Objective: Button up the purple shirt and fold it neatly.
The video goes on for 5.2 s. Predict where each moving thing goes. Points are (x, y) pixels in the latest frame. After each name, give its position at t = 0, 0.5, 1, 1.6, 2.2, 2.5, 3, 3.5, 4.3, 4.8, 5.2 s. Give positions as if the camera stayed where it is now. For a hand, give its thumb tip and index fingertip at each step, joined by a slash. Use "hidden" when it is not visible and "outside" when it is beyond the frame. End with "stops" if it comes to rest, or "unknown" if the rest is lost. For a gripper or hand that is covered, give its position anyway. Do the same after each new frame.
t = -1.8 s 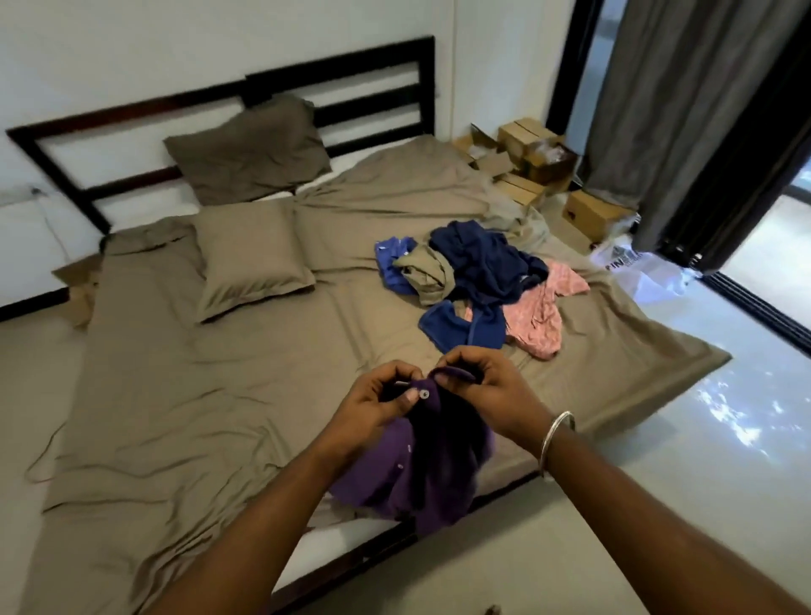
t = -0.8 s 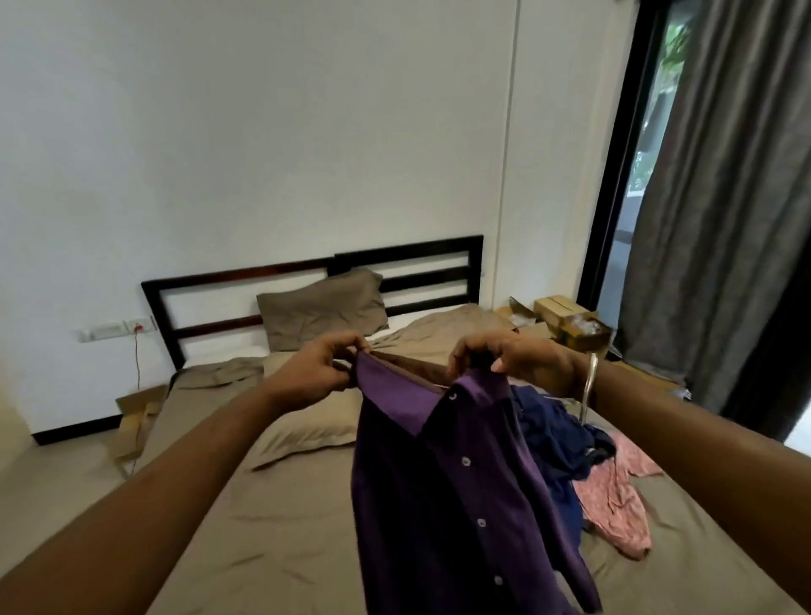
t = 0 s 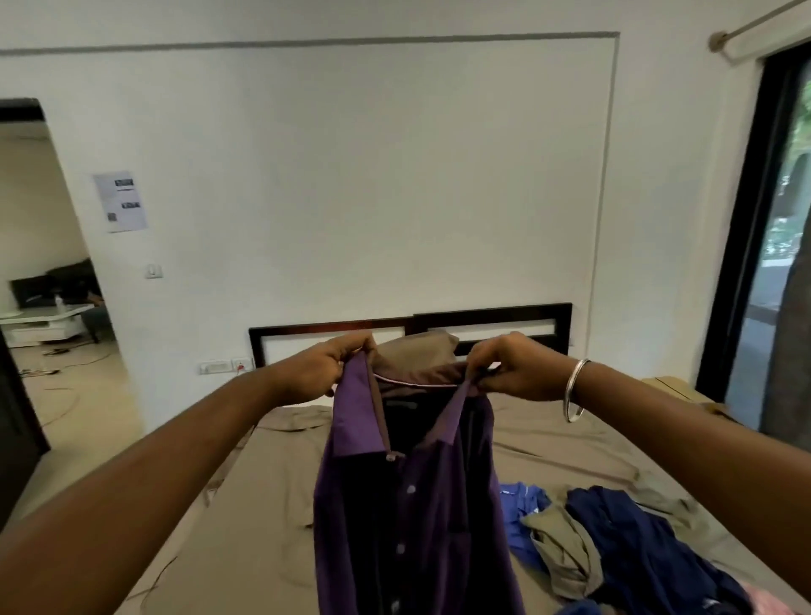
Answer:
purple button-up shirt: (408, 514) (452, 500) (422, 497) outside outside outside outside outside outside outside outside
left hand: (345, 376)/(374, 370) (365, 393)/(361, 369) (296, 371)/(313, 373) (239, 466)/(251, 460) (196, 590)/(185, 586) (150, 601)/outside outside outside outside outside outside
right hand: (473, 387)/(462, 385) (466, 313)/(467, 321) (484, 334)/(465, 325) (473, 432)/(477, 439) (457, 496)/(448, 500) (411, 551)/(405, 558) outside outside outside outside outside

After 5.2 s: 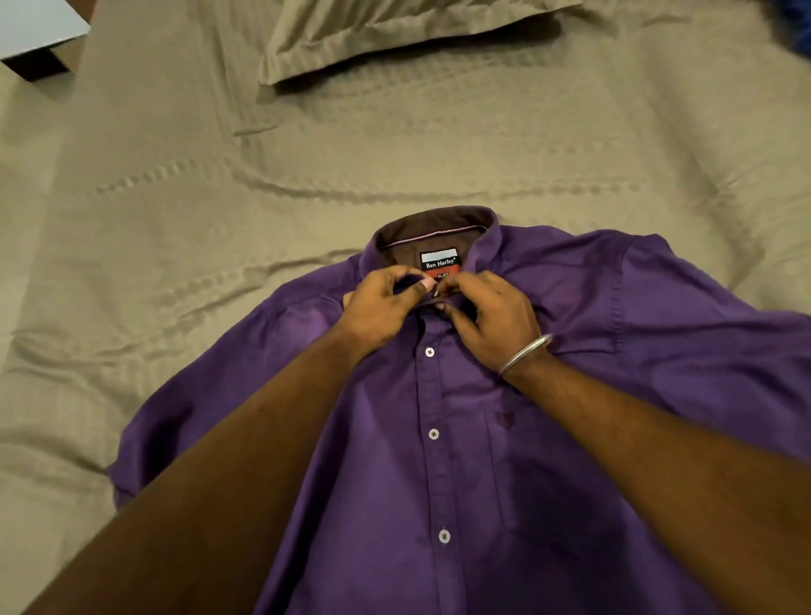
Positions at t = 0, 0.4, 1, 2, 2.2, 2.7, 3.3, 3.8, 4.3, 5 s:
purple button-up shirt: (450, 457) (451, 451) (449, 451) (447, 452) (447, 451) (448, 452) (447, 450) (448, 454) (452, 457) (457, 472)
left hand: (440, 276)/(439, 279) (444, 308)/(439, 291) (427, 306)/(437, 295) (426, 300)/(430, 298) (427, 300)/(437, 297) (430, 312)/(435, 297) (424, 311)/(427, 306) (420, 303)/(429, 306) (427, 266)/(427, 272) (425, 294)/(422, 308)
right hand: (444, 299)/(445, 283) (447, 299)/(443, 283) (446, 302)/(445, 293) (443, 306)/(444, 300) (440, 303)/(441, 292) (444, 307)/(444, 295) (445, 305)/(444, 288) (433, 305)/(469, 262) (441, 308)/(469, 244) (482, 440)/(497, 374)

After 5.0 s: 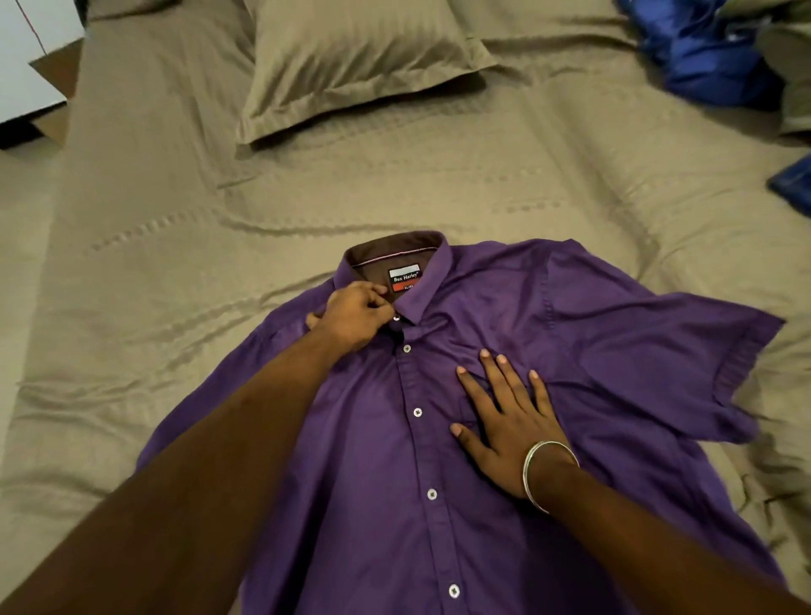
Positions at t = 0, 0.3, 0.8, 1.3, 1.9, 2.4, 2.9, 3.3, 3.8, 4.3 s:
purple button-up shirt: (437, 450) (437, 466) (452, 505) (464, 514) (480, 513) (519, 496) (565, 477) (577, 474) (506, 492) (499, 500)
left hand: (395, 305)/(395, 317) (388, 324)/(383, 303) outside/(470, 564) outside/(490, 574) (695, 482)/(582, 381) (646, 373)/(625, 334) (713, 295)/(676, 265) (740, 272)/(703, 224) outside/(594, 586) outside
right hand: (456, 422)/(463, 366) (456, 425)/(461, 367) (685, 590)/(734, 570) outside (712, 340)/(740, 323) (752, 276)/(788, 260) (770, 328)/(801, 325) outside outside outside

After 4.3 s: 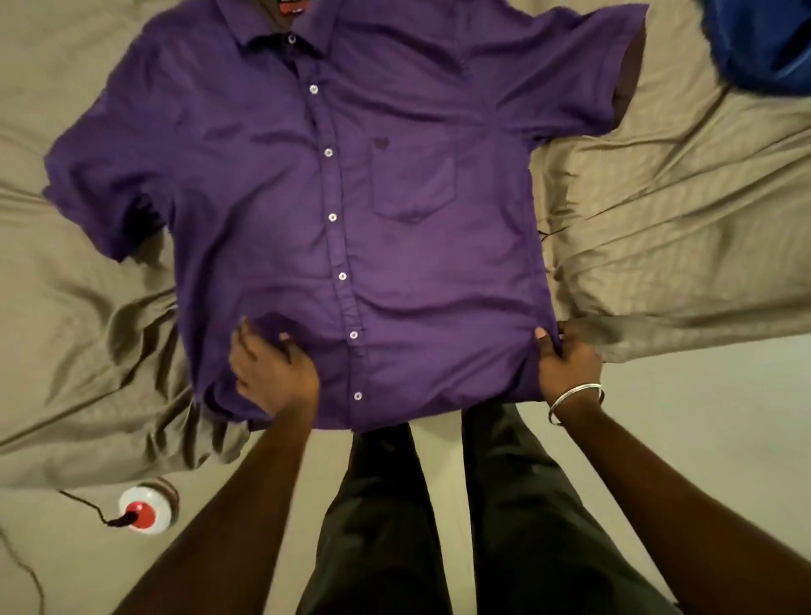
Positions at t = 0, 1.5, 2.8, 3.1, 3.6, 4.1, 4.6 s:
purple button-up shirt: (352, 209) (344, 229) (358, 226) (338, 221) (424, 196) (449, 189) (465, 167)
left hand: (285, 339)/(245, 325) (235, 447)/(209, 454) (103, 216)/(103, 229) (77, 154)/(60, 139) (451, 76)/(456, 24) (463, 70)/(456, 32) outside
right hand: (540, 330)/(544, 334) (530, 395)/(561, 369) (294, 220)/(302, 168) (290, 222)/(297, 169) (432, 36)/(424, 72) (501, 62)/(515, 81) (520, 96)/(548, 86)

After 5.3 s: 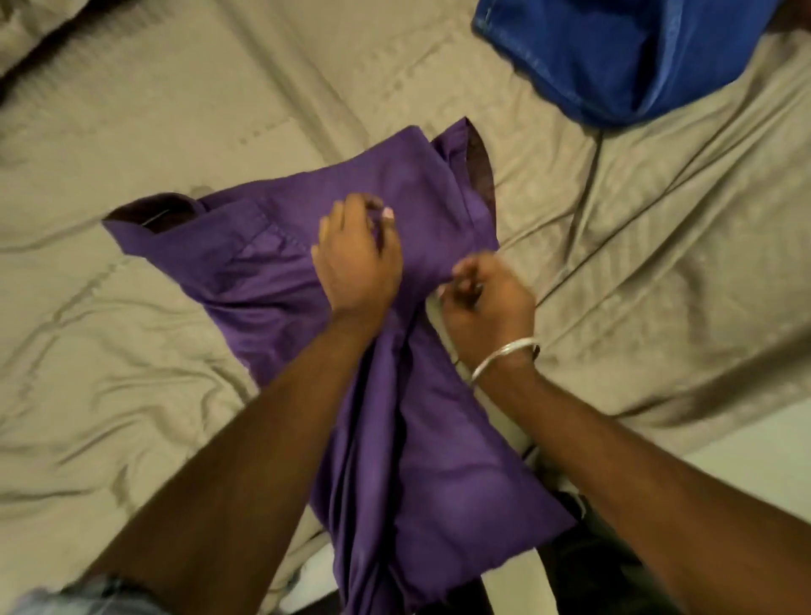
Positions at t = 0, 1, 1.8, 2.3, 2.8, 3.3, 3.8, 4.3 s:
purple button-up shirt: (380, 349) (345, 356) (355, 363) (353, 387) (365, 382) (351, 358) stops
left hand: (387, 212)/(377, 210) (355, 427)/(356, 383) (402, 535)/(363, 537) outside/(409, 592) outside (335, 461)/(307, 429) (300, 333)/(248, 304) (249, 292)/(219, 255)
right hand: (442, 291)/(450, 276) (401, 501)/(417, 501) (509, 516)/(520, 509) (507, 505)/(522, 513) (579, 574)/(578, 512) (426, 410)/(438, 355) (364, 351)/(371, 293) (315, 252)/(317, 201)

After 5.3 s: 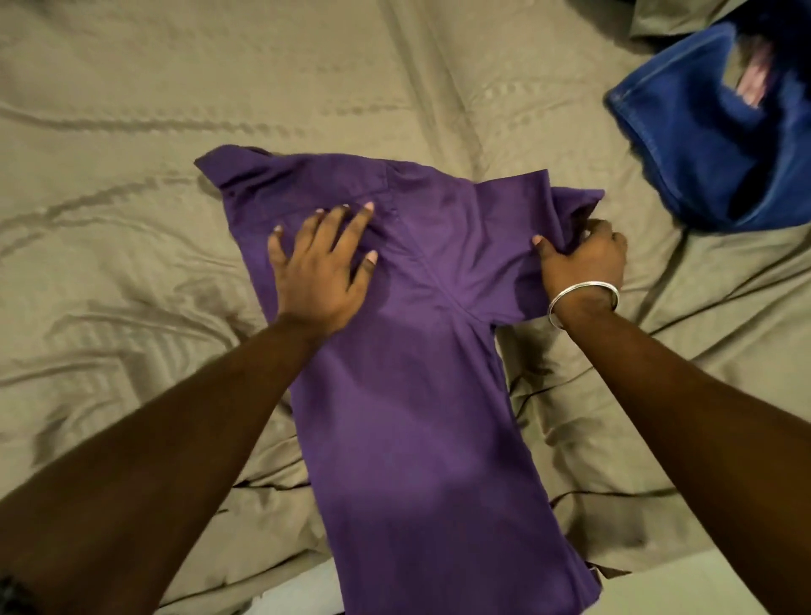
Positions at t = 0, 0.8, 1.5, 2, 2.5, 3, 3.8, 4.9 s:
purple button-up shirt: (399, 361) (386, 371) (376, 379) (381, 378) (360, 387) (373, 385) (391, 440) (391, 446)
left hand: (371, 254)/(363, 207) (344, 340)/(316, 311) (470, 383)/(516, 356) (419, 382)/(435, 375) (396, 464)/(433, 407) outside outside outside
right hand: (541, 235)/(585, 231) (364, 440)/(337, 397) (536, 520)/(554, 523) outside/(563, 600) outside (525, 611)/(568, 613) outside outside

